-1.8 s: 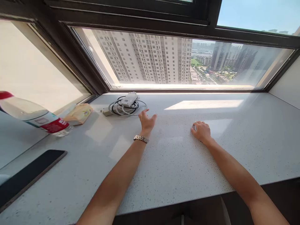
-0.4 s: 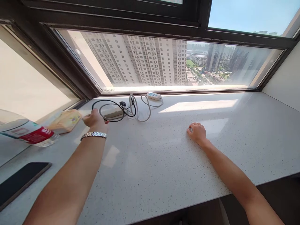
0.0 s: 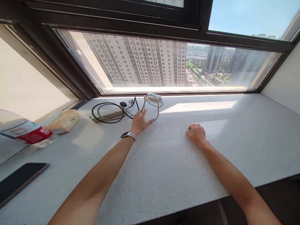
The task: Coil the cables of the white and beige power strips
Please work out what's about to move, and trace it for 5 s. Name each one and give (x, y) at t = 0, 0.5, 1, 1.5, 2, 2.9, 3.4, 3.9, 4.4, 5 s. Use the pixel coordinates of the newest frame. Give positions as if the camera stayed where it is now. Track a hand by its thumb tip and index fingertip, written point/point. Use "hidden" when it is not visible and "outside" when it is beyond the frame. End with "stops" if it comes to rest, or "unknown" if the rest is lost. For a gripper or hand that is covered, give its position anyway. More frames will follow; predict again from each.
white power strip with grey cable: (154, 97) (155, 97) (164, 104) (215, 115) (221, 116) (220, 115) (220, 115) (220, 116) (222, 116) (225, 117)
beige power strip with black cable: (108, 116) (108, 116) (108, 116) (106, 115) (106, 114) (106, 114) (104, 115) (100, 115) (105, 115) (111, 114)
left hand: (154, 119)/(148, 111) (166, 117)/(163, 119) (195, 132)/(196, 131) (150, 123)/(146, 113) (140, 119)/(136, 119) (129, 116)/(131, 110) (134, 113)/(135, 116) (133, 98)/(132, 98) unknown
right hand: (188, 130)/(188, 130) (187, 130)/(186, 130) (206, 118)/(201, 126) (267, 126)/(254, 126) (267, 124)/(277, 126) (185, 130)/(185, 126) (191, 126)/(192, 126) (197, 128)/(205, 131) unknown

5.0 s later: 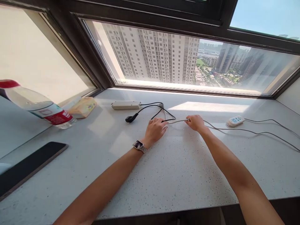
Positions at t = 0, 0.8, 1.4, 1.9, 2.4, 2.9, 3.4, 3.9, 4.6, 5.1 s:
white power strip with grey cable: (235, 121) (239, 122) (238, 121) (240, 119) (237, 121) (236, 122) (236, 122) (236, 122) (234, 121) (231, 116)
left hand: (168, 127)/(170, 124) (173, 106)/(182, 117) (128, 84)/(133, 86) (189, 107)/(184, 113) (205, 118)/(196, 121) (181, 119)/(175, 127) (190, 112)/(194, 112) (202, 125)/(202, 130) (196, 110)/(194, 122) (27, 95)/(70, 98)
right hand: (184, 121)/(185, 119) (199, 117)/(201, 130) (200, 137)/(209, 140) (209, 145)/(211, 139) (201, 118)/(203, 118) (200, 114)/(202, 119) (195, 118)/(198, 124) (203, 110)/(206, 111) (196, 116)/(200, 105) (196, 136)/(200, 137)

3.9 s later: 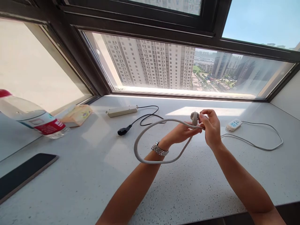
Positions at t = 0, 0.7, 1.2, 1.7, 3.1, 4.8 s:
white power strip with grey cable: (234, 125) (231, 125) (228, 120) (229, 119) (229, 117) (199, 132)
left hand: (201, 130)/(200, 134) (194, 115)/(192, 127) (21, 106)/(66, 107) (17, 102)/(64, 98) (200, 135)/(198, 131) unknown
right hand: (201, 114)/(204, 115) (195, 121)/(197, 110) (195, 141)/(199, 142) (209, 127)/(211, 130) (209, 114)/(205, 122) (189, 142)/(187, 131)

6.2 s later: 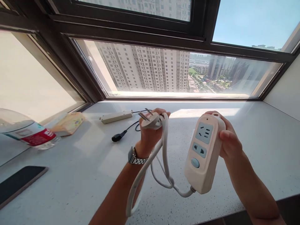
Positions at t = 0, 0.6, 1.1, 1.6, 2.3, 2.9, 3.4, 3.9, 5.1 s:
white power strip with grey cable: hidden (195, 131) (188, 132) (191, 133) (194, 131) (199, 127) (198, 130) (217, 127) hidden
left hand: (168, 114)/(166, 120) (179, 125)/(181, 126) (176, 128)/(176, 129) (183, 131)/(182, 131) (185, 129)/(182, 128) (176, 118)/(175, 122) (178, 122)/(179, 125) (178, 127)/(178, 128) (164, 123)/(164, 121)
right hand: (219, 132)/(205, 121) (199, 110)/(194, 118) (180, 132)/(186, 123) (184, 131)/(185, 126) (187, 125)/(187, 124) (195, 119)/(194, 119) (192, 124)/(192, 125) (216, 121)/(218, 122) unknown

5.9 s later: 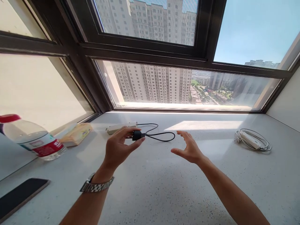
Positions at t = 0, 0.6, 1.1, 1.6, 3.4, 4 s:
beige power strip with black cable: (117, 128) (121, 131) (126, 131) (160, 136) (190, 139) (190, 136)
left hand: (145, 141)/(141, 134) (146, 111)/(157, 121) unknown
right hand: (171, 151)/(174, 136) (163, 150)/(168, 160) (189, 143)/(197, 145) (213, 146)/(212, 141) (187, 136)/(188, 133) (192, 146)/(193, 137)

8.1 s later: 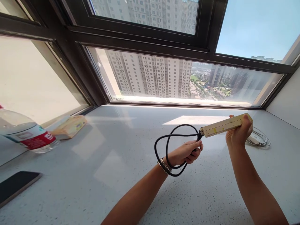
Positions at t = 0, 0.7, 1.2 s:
beige power strip with black cable: (226, 126) (200, 127) (208, 160)
left hand: (204, 141)/(200, 150) (190, 126)/(189, 131) (200, 138)/(189, 147)
right hand: (244, 115)/(244, 118) (208, 124)/(211, 123) (195, 135)/(196, 127)

